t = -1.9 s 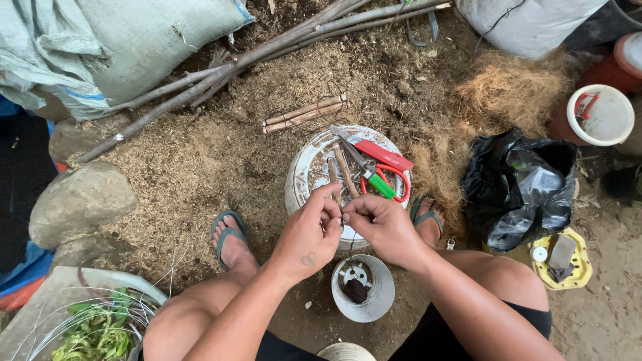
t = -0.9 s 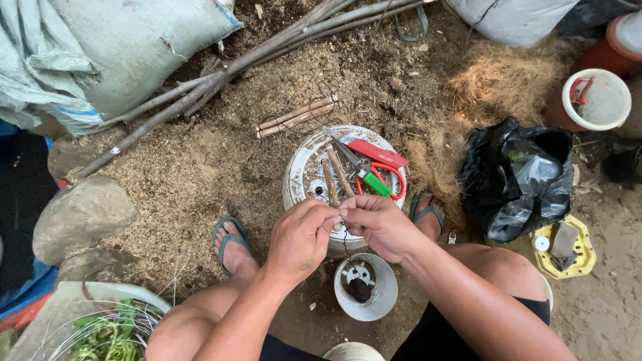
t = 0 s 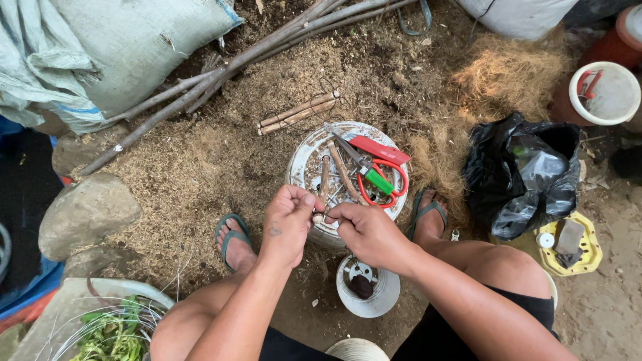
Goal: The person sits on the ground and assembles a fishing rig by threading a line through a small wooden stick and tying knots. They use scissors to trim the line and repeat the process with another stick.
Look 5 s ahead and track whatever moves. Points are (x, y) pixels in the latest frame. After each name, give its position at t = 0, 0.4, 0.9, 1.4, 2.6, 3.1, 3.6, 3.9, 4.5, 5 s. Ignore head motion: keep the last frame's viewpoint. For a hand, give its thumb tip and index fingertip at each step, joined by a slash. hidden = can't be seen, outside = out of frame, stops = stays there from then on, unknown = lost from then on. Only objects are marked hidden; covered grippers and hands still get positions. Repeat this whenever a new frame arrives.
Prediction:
short wooden stick with line tied on: (324, 189) (323, 188) (327, 183) (301, 192) (284, 189) (286, 205) (297, 186) (295, 214) (259, 215) (266, 223)
thin black line: (322, 213) (321, 216) (329, 211) (328, 196) (335, 197) (331, 195) (341, 182) (315, 176) (206, 122) (246, 138)
left hand: (312, 195)/(310, 197) (309, 195)/(311, 199) (322, 196)/(323, 200) (295, 176)/(312, 185) (282, 209)/(293, 185) (320, 205)/(314, 187) (326, 193)/(320, 193) (288, 176)/(276, 180) (98, 102)/(80, 106) (200, 154)/(185, 118)
right hand: (343, 223)/(330, 219) (339, 227)/(329, 227) (337, 215)/(335, 186) (334, 164)/(340, 151) (396, 235)/(394, 231) (352, 184)/(352, 178) (357, 172)/(358, 170) (350, 181)/(348, 177) (344, 194)/(332, 189) (340, 202)/(332, 196)

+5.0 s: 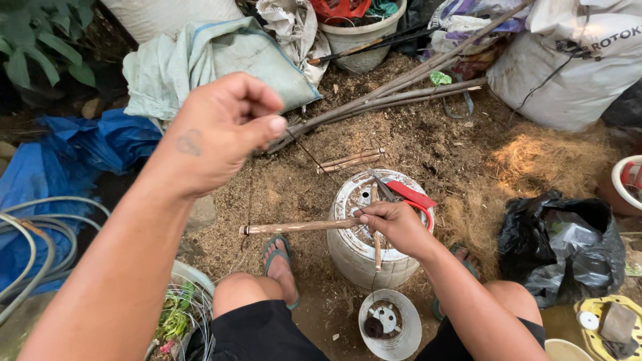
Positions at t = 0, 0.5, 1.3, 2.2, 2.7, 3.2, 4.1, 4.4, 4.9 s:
short wooden stick with line tied on: (301, 227) (302, 233) (294, 233) (301, 245) (314, 262) (335, 257) (321, 256) (319, 252) (315, 251)
thin black line: (301, 146) (326, 147) (311, 120) (256, 175) (343, 238) (362, 237) (361, 238) (363, 231) (372, 225)
left hand: (281, 127)/(278, 111) (317, 119)/(325, 108) (298, 90)/(296, 78) (271, 96)/(271, 85) (344, 221)/(337, 189) (352, 221)/(361, 215) (367, 244)/(373, 234) (363, 232)/(366, 212) (359, 230)/(368, 221)
right hand: (361, 219)/(356, 216) (360, 223)/(353, 218) (356, 226)/(348, 220) (357, 229)/(349, 223) (355, 245)/(352, 242) (371, 243)/(366, 239) (370, 239)/(362, 234) (371, 233)/(359, 224) (379, 232)/(368, 215)

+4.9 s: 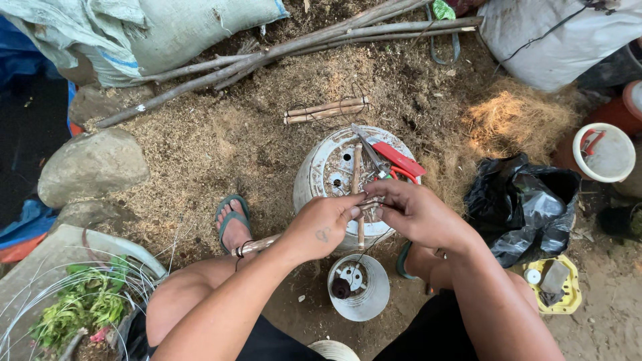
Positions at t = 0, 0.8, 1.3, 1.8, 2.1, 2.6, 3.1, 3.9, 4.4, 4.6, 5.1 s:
short wooden stick with line tied on: (299, 232) (348, 225) (328, 228) (319, 233) (312, 239) (317, 201) (285, 224) (270, 232) (268, 231) (270, 231) (263, 230)
thin black line: (369, 204) (322, 177) (298, 155) (295, 155) (284, 153) (372, 187) (344, 204) (355, 210) (357, 212) (356, 212) (347, 204)
left hand: (356, 211)/(364, 197) (287, 175)/(292, 170) (240, 145)/(242, 141) (240, 133)/(239, 126) (231, 132)/(229, 125) (187, 185)/(208, 169) (340, 195)/(343, 180) (346, 207)/(344, 204) (353, 227)/(350, 221) (354, 230)/(351, 221) (341, 202)/(340, 193)
right hand: (378, 214)/(365, 190) (406, 195)/(398, 191) (386, 196)/(381, 197) (377, 205)/(372, 207) (372, 210)/(369, 213) (383, 186)/(377, 185) (352, 211)/(344, 201) (366, 217)/(366, 216) (364, 206)/(360, 206) (360, 207)/(356, 208) (352, 210)/(347, 210)

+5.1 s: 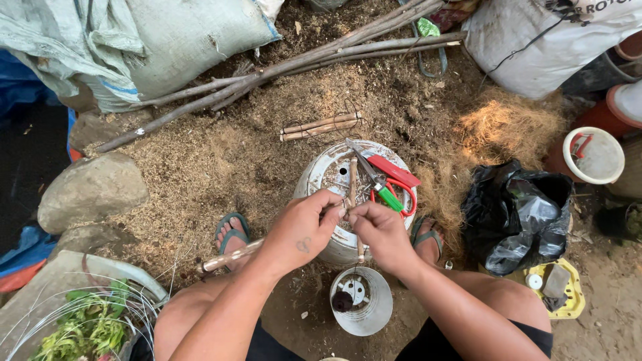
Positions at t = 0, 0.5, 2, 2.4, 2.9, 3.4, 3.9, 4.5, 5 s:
short wooden stick with line tied on: (266, 242) (269, 239) (269, 235) (259, 234) (293, 240) (306, 225) (310, 218) (294, 257) (294, 235)
thin black line: (347, 213) (360, 223) (345, 211) (345, 218) (352, 211) (341, 202) (341, 208) (339, 195) (344, 202)
green lighter: (388, 198) (388, 198) (388, 198) (388, 198) (388, 198) (388, 198) (385, 196) (382, 194) (372, 224)
left hand: (341, 210)/(340, 202) (351, 240)/(352, 232) (337, 210)/(336, 199) (338, 213)/(334, 206) (346, 218)/(345, 207) (328, 194)/(331, 192) (328, 197)/(331, 193) (331, 192)/(338, 191) (340, 206)/(345, 199)
right hand: (351, 218)/(346, 219) (362, 213)/(361, 215) (350, 224)/(348, 225) (358, 230)/(356, 227) (362, 214)/(361, 215) (351, 218)/(349, 222) (375, 189)/(365, 192) (382, 204)/(390, 189) (362, 215)/(351, 194)

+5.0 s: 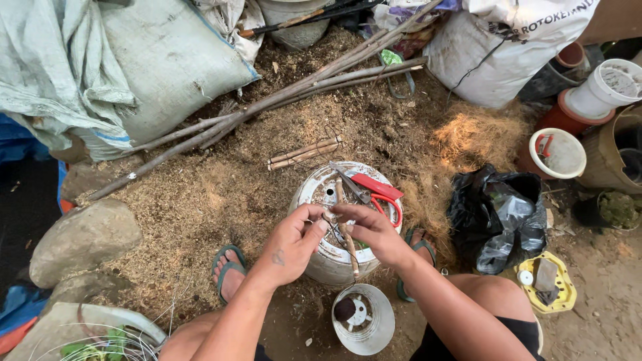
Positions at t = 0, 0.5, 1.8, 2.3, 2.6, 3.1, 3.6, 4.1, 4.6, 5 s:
short wooden stick with line tied on: (286, 257) (266, 266) (299, 283) (312, 277) (312, 274) (312, 277) (302, 283) (298, 275) (308, 295) (294, 287)
thin black line: (330, 221) (331, 222) (330, 220) (351, 216) (345, 217) (351, 220) (331, 221) (331, 221) (342, 216) (333, 215)
left hand: (326, 224)/(330, 217) (323, 218)/(319, 203) (326, 226)/(327, 214) (348, 246)/(345, 229) (340, 230)/(342, 219) (339, 234)/(351, 216) (317, 212)/(323, 201) (320, 215)/(319, 200) (329, 225)/(334, 217) (315, 216)/(322, 209)
right hand: (349, 231)/(337, 213) (340, 235)/(340, 237) (345, 232)/(341, 225) (371, 201)/(365, 196) (361, 213)/(355, 205) (357, 211)/(353, 205) (353, 215)/(349, 210) (346, 234)/(344, 228) (352, 225)/(349, 215) (357, 223)/(350, 224)

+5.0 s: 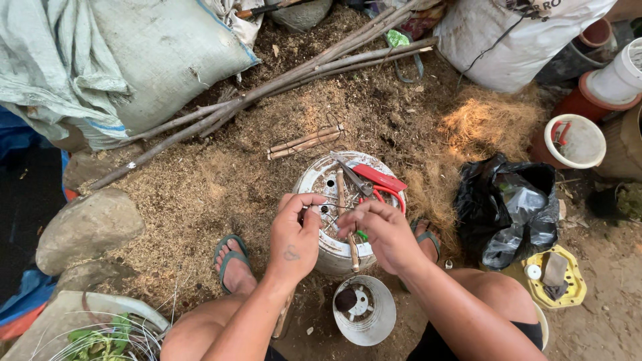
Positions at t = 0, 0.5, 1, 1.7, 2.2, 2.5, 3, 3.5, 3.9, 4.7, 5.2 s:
short wooden stick with line tied on: (293, 281) (289, 277) (309, 293) (313, 295) (312, 283) (309, 280) (297, 275) (259, 246) (248, 241) (251, 238) (261, 238)
thin black line: (334, 207) (330, 223) (338, 211) (337, 213) (346, 208) (348, 208) (344, 214) (306, 195) (296, 167) (312, 173) (310, 191)
red-handled scissors: (367, 191) (367, 191) (367, 191) (367, 191) (367, 191) (367, 191) (370, 190) (367, 197) (345, 237) (346, 233) (349, 227)
left hand: (315, 208)/(323, 200) (317, 208)/(325, 202) (332, 214)/(333, 209) (326, 214)/(330, 211) (349, 220)/(348, 211) (348, 217)/(349, 212) (334, 203)/(339, 205) (293, 180)/(290, 171) (286, 178)/(283, 168) (296, 194)/(299, 174) (317, 199)/(320, 185)
right hand: (359, 215)/(352, 216) (344, 243)/(337, 239) (355, 217)/(352, 210) (348, 215)/(349, 208) (354, 211)/(355, 209) (356, 210)/(356, 206) (374, 208)/(382, 192) (363, 207)/(353, 210) (371, 232)/(326, 263) (372, 228)/(328, 259) (378, 222)/(328, 251)

